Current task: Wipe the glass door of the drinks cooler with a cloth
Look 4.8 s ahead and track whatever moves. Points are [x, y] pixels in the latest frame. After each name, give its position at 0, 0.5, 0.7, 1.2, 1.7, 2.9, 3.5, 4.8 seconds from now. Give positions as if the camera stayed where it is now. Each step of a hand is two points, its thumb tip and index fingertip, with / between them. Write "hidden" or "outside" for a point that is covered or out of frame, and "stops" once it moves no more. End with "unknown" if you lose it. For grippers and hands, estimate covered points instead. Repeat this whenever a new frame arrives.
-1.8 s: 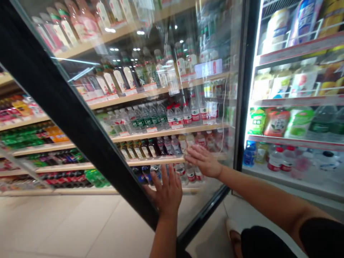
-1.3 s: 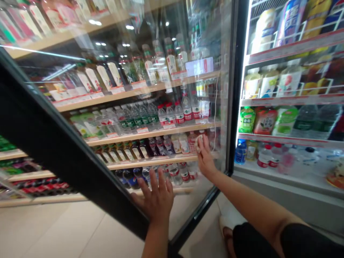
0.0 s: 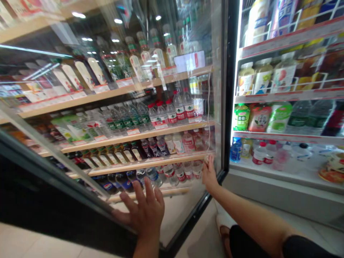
small pale crumpled cloth: [207, 161] [214, 136] [183, 143] [159, 172] [151, 175] [119, 167] [128, 180] [138, 161]
left hand: [156, 189]/[147, 181] [155, 188]/[147, 181] [157, 190]/[149, 182] [161, 186]/[162, 172] [161, 184]/[163, 170] [131, 179]/[121, 161] [142, 189]/[126, 181] [148, 175]/[149, 159]
right hand: [205, 161]/[209, 152] [211, 138]/[216, 127] [180, 155]/[183, 138] [164, 135]/[167, 111] [163, 138]/[166, 116] [165, 140]/[169, 119] stops

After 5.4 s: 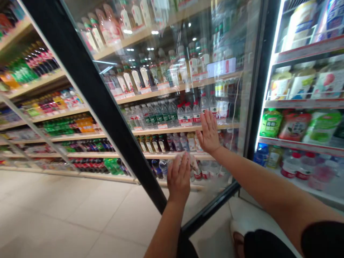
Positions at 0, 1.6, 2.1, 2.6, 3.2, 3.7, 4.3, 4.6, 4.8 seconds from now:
small pale crumpled cloth: [185, 161] [194, 148] [180, 140] [200, 151] [194, 142] [200, 146] [194, 140] [212, 143] [214, 127]
left hand: [187, 171]/[191, 159] [192, 158]/[199, 145] [181, 152]/[186, 137] [197, 154]/[202, 143] [179, 155]/[174, 142] stops
right hand: [197, 131]/[203, 114] [230, 157]/[225, 144] unknown

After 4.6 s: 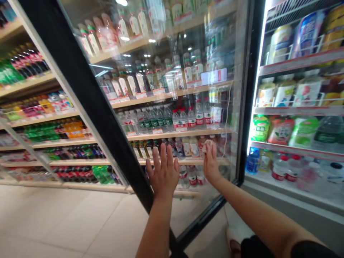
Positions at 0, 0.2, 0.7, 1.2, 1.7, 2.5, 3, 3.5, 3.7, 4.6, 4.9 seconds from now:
small pale crumpled cloth: [207, 148] [208, 132] [210, 130] [195, 130] [183, 137] [210, 127] [209, 130] [205, 137] [188, 144] [184, 124] [182, 144]
right hand: [208, 152]/[206, 139] [209, 143]/[208, 131] [206, 142]/[210, 130] [199, 144]/[195, 132] [189, 152]/[182, 141] [208, 138]/[211, 126] [207, 141]/[209, 129] [202, 146]/[203, 133] [193, 151]/[189, 138] [190, 138]/[183, 124] [187, 148]/[181, 136]

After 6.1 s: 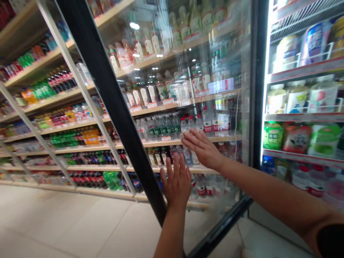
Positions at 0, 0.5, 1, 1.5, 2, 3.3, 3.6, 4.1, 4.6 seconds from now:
small pale crumpled cloth: [188, 138] [191, 129] [199, 121] [205, 131] [210, 132] [195, 148] [193, 114] [199, 117] [218, 133]
right hand: [195, 142]/[185, 134] [199, 142]/[190, 133] [203, 139]/[197, 127] [206, 140]/[200, 128] [212, 138]/[206, 126] [203, 147]/[192, 141] [200, 129]/[190, 117] [204, 134]/[195, 122] [219, 145]/[215, 134]

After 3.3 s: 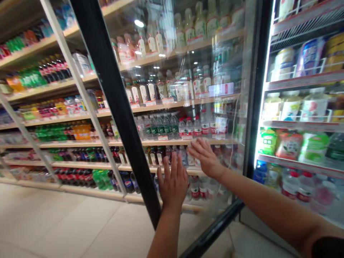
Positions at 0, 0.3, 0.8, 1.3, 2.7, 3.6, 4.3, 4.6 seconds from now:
small pale crumpled cloth: [194, 149] [195, 115] [200, 118] [218, 135] [192, 149] [188, 142] [181, 159] [176, 156]
left hand: [183, 168]/[181, 156] [183, 169]/[179, 157] [183, 169]/[179, 157] [183, 168]/[179, 157] [183, 172]/[176, 163] [184, 180]/[173, 165] [185, 169]/[189, 158] [187, 165]/[189, 156]
right hand: [202, 149]/[192, 142] [201, 130]/[192, 118] [204, 136]/[196, 123] [218, 148]/[215, 136] [197, 157]/[188, 149] [192, 157]/[180, 150] [201, 152]/[209, 137] [201, 151]/[207, 136]

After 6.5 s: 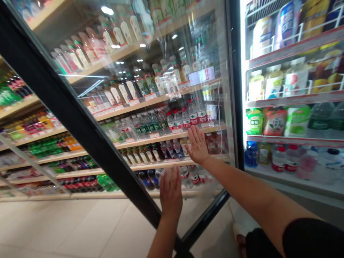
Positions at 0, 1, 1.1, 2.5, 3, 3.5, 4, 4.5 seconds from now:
small pale crumpled cloth: [168, 176] [176, 152] [170, 147] [152, 128] [147, 136] [146, 154] [153, 164] [144, 149]
left hand: [174, 181]/[180, 167] [177, 159]/[183, 147] [175, 156]/[181, 143] [162, 143]/[167, 128] [160, 154]/[163, 138] [160, 168]/[163, 153] [172, 173]/[168, 161] [170, 160]/[159, 146]

